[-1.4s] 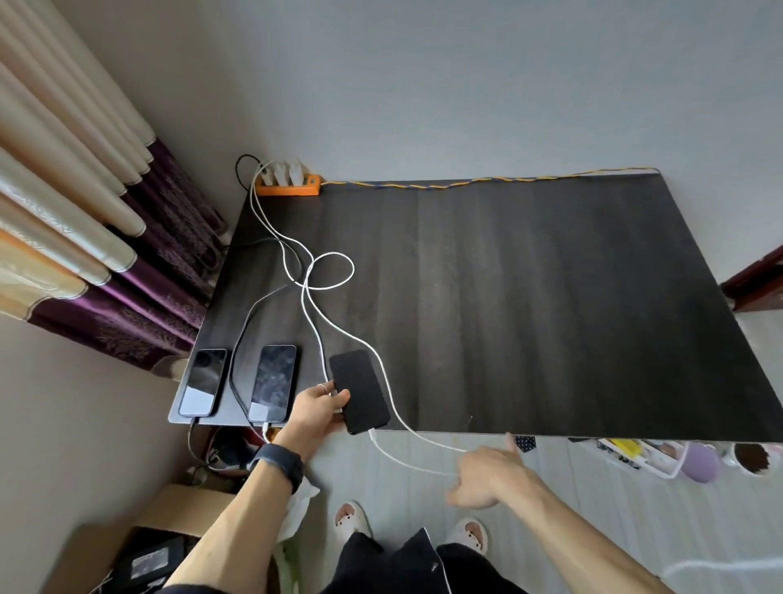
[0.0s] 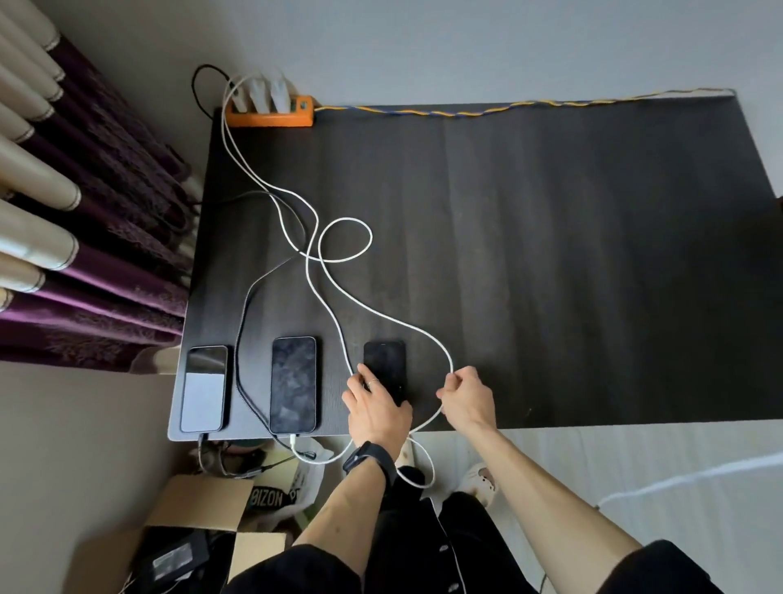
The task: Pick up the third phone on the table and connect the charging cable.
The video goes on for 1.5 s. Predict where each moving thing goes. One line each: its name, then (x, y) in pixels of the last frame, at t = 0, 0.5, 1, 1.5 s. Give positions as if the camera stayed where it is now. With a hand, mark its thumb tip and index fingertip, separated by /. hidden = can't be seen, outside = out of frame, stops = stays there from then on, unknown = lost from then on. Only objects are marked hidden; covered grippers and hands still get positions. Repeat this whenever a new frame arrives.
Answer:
left hand: (406, 401)/(357, 366) (401, 399)/(357, 365) (399, 397)/(359, 361) (402, 370)/(372, 343)
right hand: (448, 376)/(449, 386) (452, 397)/(462, 360) (437, 407)/(446, 363) (456, 399)/(456, 365)

